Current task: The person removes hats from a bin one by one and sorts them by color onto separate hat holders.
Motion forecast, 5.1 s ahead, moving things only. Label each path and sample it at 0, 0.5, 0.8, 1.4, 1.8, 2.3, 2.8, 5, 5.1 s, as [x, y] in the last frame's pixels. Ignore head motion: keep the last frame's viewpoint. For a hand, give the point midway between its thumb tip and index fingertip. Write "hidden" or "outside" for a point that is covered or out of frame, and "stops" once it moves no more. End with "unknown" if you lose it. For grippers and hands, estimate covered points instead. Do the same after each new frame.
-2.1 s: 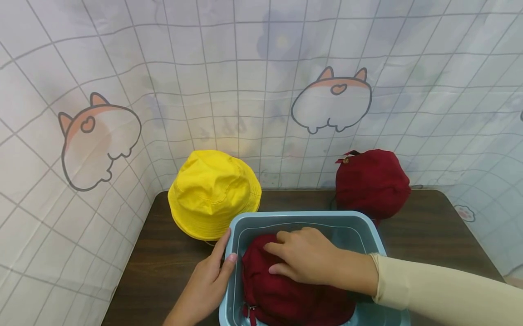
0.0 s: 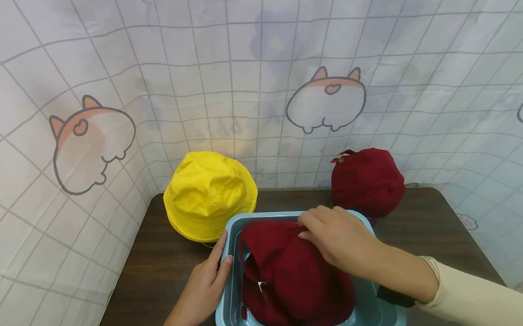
dark red baseball cap: [291, 266] [312, 235] [340, 187] [391, 137] [384, 132] [379, 155] [385, 166] [371, 186] [371, 186]
left hand: [232, 238] [231, 239] [232, 239] [231, 239] [231, 238] [232, 238] [231, 239] [324, 153] [333, 154]
right hand: [298, 229] [325, 196] [362, 149] [428, 89] [411, 92] [387, 116] [402, 132] [402, 211] [391, 224]

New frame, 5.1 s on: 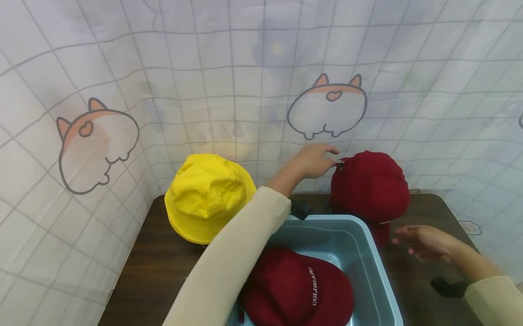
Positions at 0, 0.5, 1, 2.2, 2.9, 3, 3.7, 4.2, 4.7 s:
left hand: [333, 158] [342, 166] [319, 166] [319, 156] [257, 203] [250, 217] [231, 238] [232, 246] [232, 247]
right hand: [391, 229] [389, 229] [406, 217] [428, 183] [360, 171] [340, 181] [261, 255] [266, 276] [266, 278]

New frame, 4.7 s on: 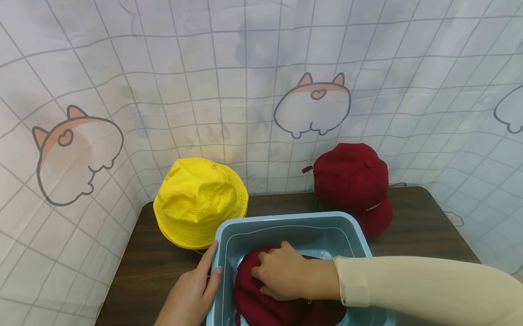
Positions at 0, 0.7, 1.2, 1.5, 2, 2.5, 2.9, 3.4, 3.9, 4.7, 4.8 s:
dark red baseball cap: [288, 297] [285, 293] [279, 277] [291, 253] [348, 145] [364, 145] [356, 158] [360, 174] [360, 183] stops
left hand: [223, 251] [222, 251] [222, 251] [223, 251] [222, 251] [222, 251] [223, 250] [223, 251] [222, 252] [232, 228] [251, 202]
right hand: [258, 280] [268, 273] [287, 241] [305, 207] [381, 103] [381, 104] [364, 118] [361, 135] [365, 150] [399, 135] [420, 135]

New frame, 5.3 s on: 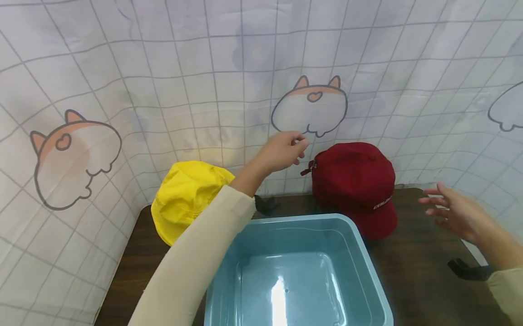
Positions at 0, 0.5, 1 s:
left hand: [305, 147] [317, 160] [317, 161]
right hand: [420, 187] [389, 215] [383, 218]

